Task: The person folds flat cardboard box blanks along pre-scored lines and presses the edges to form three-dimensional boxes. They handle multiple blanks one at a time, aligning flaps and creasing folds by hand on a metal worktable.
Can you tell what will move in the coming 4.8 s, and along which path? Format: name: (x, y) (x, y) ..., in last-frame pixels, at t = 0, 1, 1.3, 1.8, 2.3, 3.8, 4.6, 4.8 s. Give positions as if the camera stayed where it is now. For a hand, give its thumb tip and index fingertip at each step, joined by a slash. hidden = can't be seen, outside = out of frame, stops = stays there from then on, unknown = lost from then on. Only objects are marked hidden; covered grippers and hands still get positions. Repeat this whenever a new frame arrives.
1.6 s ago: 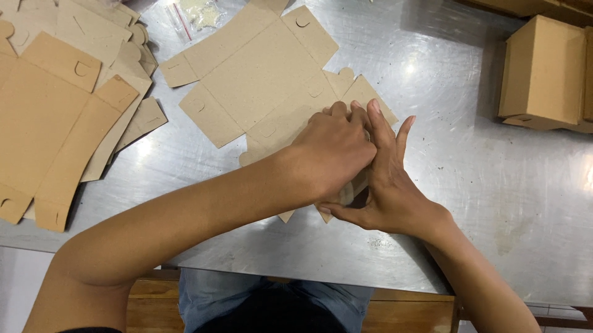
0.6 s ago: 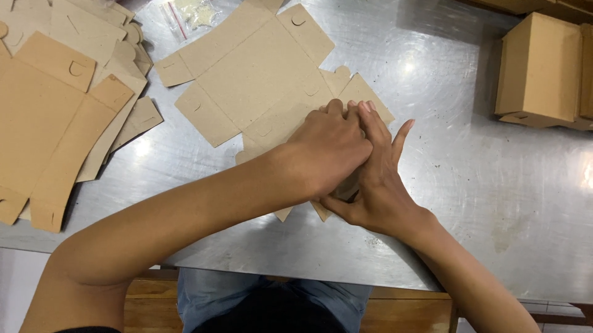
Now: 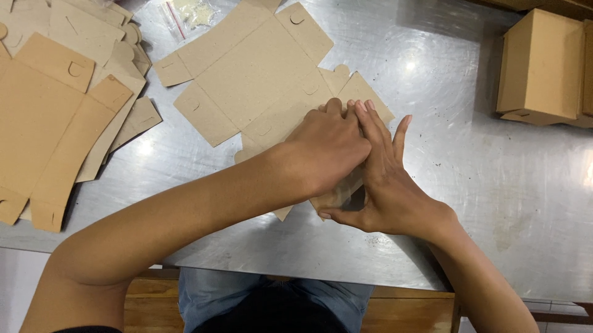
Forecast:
left hand: (340, 166)/(357, 123) (331, 171)/(357, 122) (323, 188)/(359, 122) (336, 167)/(358, 124) (327, 188)/(357, 131) (323, 223)/(308, 221) (305, 201)/(304, 196) (277, 204)/(303, 189)
right hand: (319, 217)/(359, 112) (309, 195)/(359, 114) (314, 204)/(358, 112) (320, 218)/(361, 110) (316, 205)/(364, 109) (401, 136)/(386, 129) (363, 128)/(372, 123) (353, 140)/(363, 128)

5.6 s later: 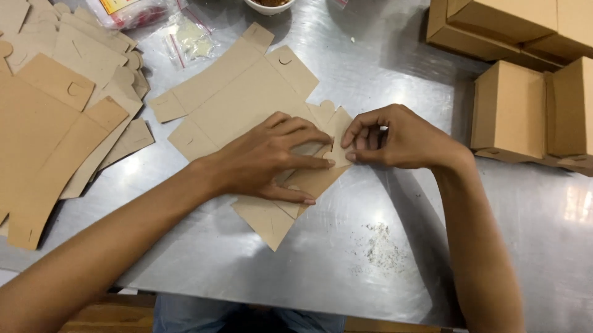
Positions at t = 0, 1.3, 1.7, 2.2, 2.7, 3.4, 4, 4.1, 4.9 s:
flat die-cut cardboard box blank: (267, 132) (263, 131) (262, 130) (261, 131) (262, 131) (262, 132) (262, 132) (262, 131) (254, 137)
left hand: (313, 205)/(329, 169) (310, 191)/(325, 166) (307, 194)/(326, 166) (304, 198)/(328, 163) (304, 199)/(329, 167) (303, 199)/(328, 166) (304, 194)/(329, 166) (303, 192)/(329, 166) (303, 192)/(317, 170)
right hand: (352, 159)/(348, 152) (342, 150)/(347, 137) (350, 164)/(344, 141) (346, 169)/(341, 143) (338, 149)/(343, 141) (340, 158)/(341, 141) (336, 155)/(342, 142) (333, 151)/(341, 136) (274, 205)/(279, 110)

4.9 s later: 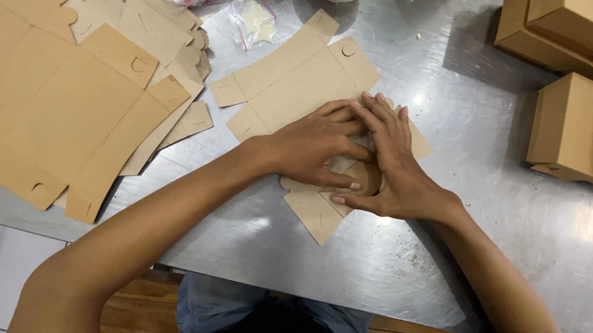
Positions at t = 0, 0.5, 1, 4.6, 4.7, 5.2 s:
flat die-cut cardboard box blank: (317, 129) (316, 128) (318, 128) (332, 130) (330, 131) (344, 142)
right hand: (332, 200)/(352, 103) (321, 193)/(351, 102) (336, 208)/(352, 103) (395, 161)/(401, 114) (413, 165)/(423, 121) (446, 156)/(443, 148)

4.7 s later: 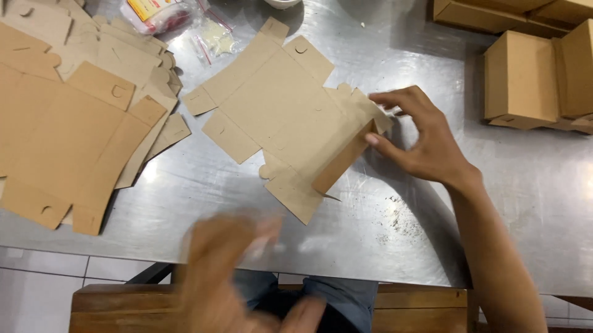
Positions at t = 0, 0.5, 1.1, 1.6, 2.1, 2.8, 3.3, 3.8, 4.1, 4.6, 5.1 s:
flat die-cut cardboard box blank: (289, 121) (302, 129) (305, 131) (302, 129) (312, 126) (328, 142) (337, 141) (338, 136) (330, 135) (319, 136) (320, 136)
left hand: (267, 265)/(237, 253) (340, 226)/(352, 191) (341, 219)/(363, 187) (346, 205)/(361, 186) (370, 202)/(374, 198) (414, 221)/(415, 210) (349, 193)/(349, 106) (348, 191)/(358, 103) (316, 188)/(346, 117) (293, 86)/(307, 45) (338, 173)/(347, 104)
right hand: (366, 139)/(367, 98) (398, 127)/(393, 120) (405, 144)/(387, 146) (399, 156)/(379, 160) (424, 108)/(420, 97) (422, 99)/(411, 105) (425, 104)/(422, 93) (410, 108)/(383, 84) (361, 134)/(351, 105) (336, 155)/(332, 130) (359, 138)/(348, 110)

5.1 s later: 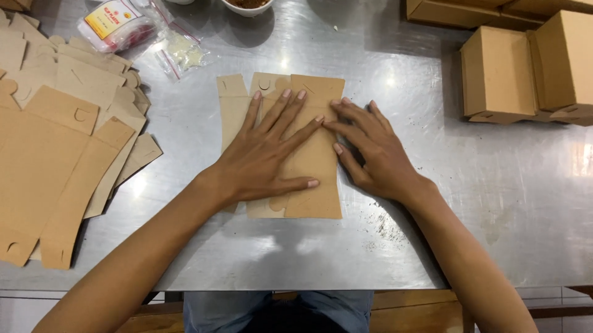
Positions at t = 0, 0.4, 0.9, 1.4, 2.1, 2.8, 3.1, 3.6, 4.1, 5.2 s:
left hand: (319, 183)/(323, 112) (312, 193)/(328, 123) stops
right hand: (338, 146)/(324, 118) (327, 196)/(348, 94) (325, 154)/(353, 85) (338, 123)/(352, 84) (321, 177)/(354, 82) (322, 171)/(361, 77) (326, 145)/(365, 74) (336, 122)/(361, 75) (326, 156)/(364, 75) (319, 169)/(354, 84)

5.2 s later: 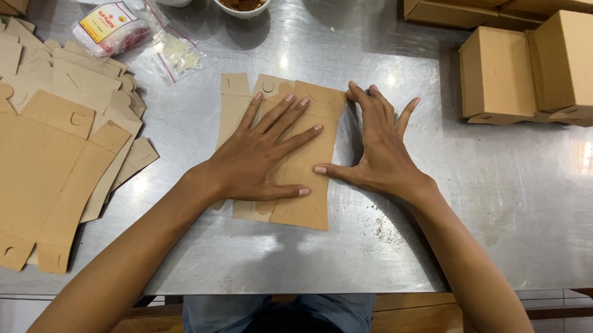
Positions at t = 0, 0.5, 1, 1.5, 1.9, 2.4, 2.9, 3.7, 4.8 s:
flat die-cut cardboard box blank: (296, 152) (296, 152) (296, 152) (295, 152) (296, 152) (296, 152) (292, 153) (292, 154) (319, 155)
left hand: (309, 195)/(324, 126) (309, 195)/(325, 126) (309, 195)/(314, 113) (309, 195)/(315, 113) (309, 195)/(315, 114) (307, 178)/(305, 103) (258, 96)/(261, 98) (261, 103)/(265, 103) (314, 156)/(337, 126)
right hand: (316, 172)/(351, 86) (321, 146)/(348, 99) (330, 127)/(352, 96) (316, 173)/(353, 84) (317, 195)/(349, 85) (317, 168)/(348, 89) (326, 135)/(359, 76) (324, 161)/(358, 79) (378, 122)/(363, 95)

